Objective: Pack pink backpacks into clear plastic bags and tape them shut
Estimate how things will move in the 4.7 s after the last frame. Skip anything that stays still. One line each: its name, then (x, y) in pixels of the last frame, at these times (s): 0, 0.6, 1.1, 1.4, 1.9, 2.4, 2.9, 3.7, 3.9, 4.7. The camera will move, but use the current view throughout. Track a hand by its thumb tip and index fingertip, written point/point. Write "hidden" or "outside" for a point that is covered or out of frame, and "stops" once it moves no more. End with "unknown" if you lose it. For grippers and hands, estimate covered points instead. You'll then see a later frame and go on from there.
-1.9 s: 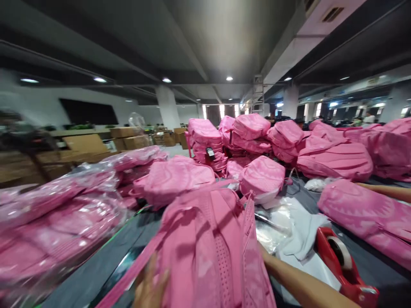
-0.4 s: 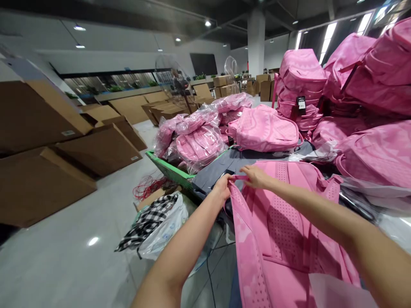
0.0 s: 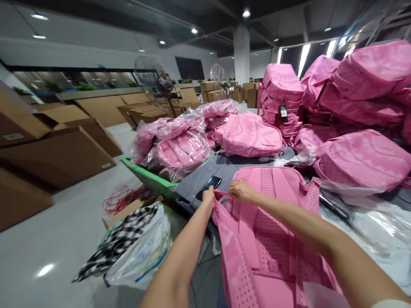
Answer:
pink backpack: (273, 240) (278, 243) (278, 244) (276, 241) (278, 238) (274, 232) (275, 228) (298, 211) (281, 225) (279, 239)
right hand: (228, 195)/(233, 199) (225, 173)/(225, 171) (244, 180)/(239, 175) (241, 182)/(238, 179) (279, 298)/(264, 284) (312, 173)/(318, 178) (320, 182)/(327, 186) (310, 160)/(323, 159) (305, 156)/(310, 156) (278, 172)/(283, 166)

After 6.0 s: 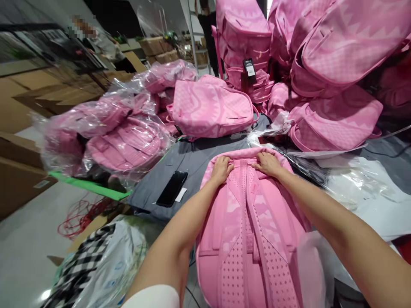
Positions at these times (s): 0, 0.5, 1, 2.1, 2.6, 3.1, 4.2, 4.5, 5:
pink backpack: (250, 231) (254, 224) (257, 218) (248, 212) (248, 213) (238, 203) (241, 199) (239, 205) (244, 224)
translucent white wrapping sheet: (321, 269) (321, 269) (321, 269) (321, 269) (294, 259) (302, 304) stops
left hand: (232, 165)/(232, 162) (256, 181)/(246, 168) (254, 182)/(248, 170) (252, 172)/(251, 160) (248, 172)/(246, 162) (242, 167)/(240, 158) (248, 217)/(249, 212) (242, 201)/(238, 184) (250, 235)/(241, 203)
right hand: (252, 163)/(257, 160) (242, 159)/(242, 157) (224, 161)/(218, 155) unknown

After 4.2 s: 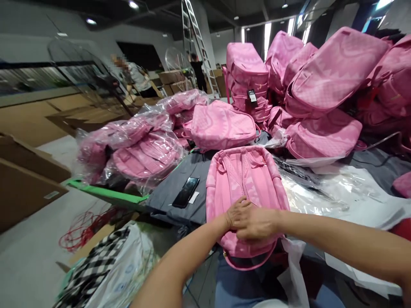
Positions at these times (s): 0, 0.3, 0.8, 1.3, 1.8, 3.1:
pink backpack: (247, 201) (245, 206) (250, 222) (249, 224) (247, 220) (264, 234)
clear plastic bag: hidden hidden hidden (314, 192) (297, 179) (313, 218)
left hand: (253, 217)/(254, 213) (248, 203)/(244, 188) (256, 230)/(247, 203) (252, 198)/(246, 183) (249, 197)/(245, 184) (302, 235)/(286, 235)

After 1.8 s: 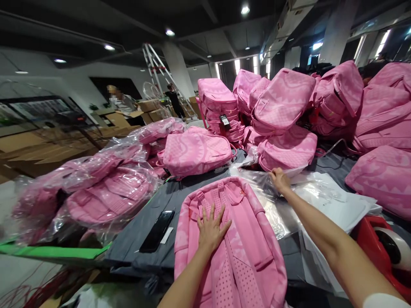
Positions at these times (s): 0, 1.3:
pink backpack: (228, 248) (229, 267)
clear plastic bag: (270, 192) (274, 235)
left hand: (228, 221)/(223, 207) (264, 257)/(254, 261)
right hand: (269, 172)/(270, 176) (273, 283)/(278, 264)

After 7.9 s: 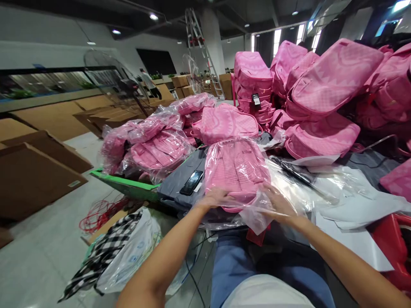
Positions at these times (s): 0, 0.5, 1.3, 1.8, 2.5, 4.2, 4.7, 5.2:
clear plastic bag: (235, 182) (234, 185) (235, 189) (235, 187) (234, 187) (254, 187) (242, 201) (241, 202)
translucent white wrapping sheet: (257, 214) (265, 211) (281, 223) (280, 241) (284, 243) hidden hidden hidden
right hand: (257, 205)/(254, 187) (263, 218)/(269, 198) (293, 245)/(277, 231) (289, 242)/(285, 234) (290, 224)/(287, 227) (302, 208)/(296, 201) (292, 232)/(288, 233) (296, 243)/(295, 245)

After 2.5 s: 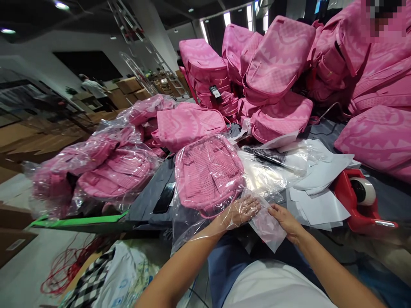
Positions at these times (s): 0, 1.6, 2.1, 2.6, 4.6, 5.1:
pink backpack: (209, 174) hidden hidden (213, 179) (218, 171) (218, 171)
clear plastic bag: (209, 188) (224, 184) (218, 200) (219, 201) (232, 187) (229, 185)
right hand: (266, 207)/(267, 210) (272, 190)/(266, 185) (270, 214)/(266, 216) (274, 223)/(274, 224) unknown

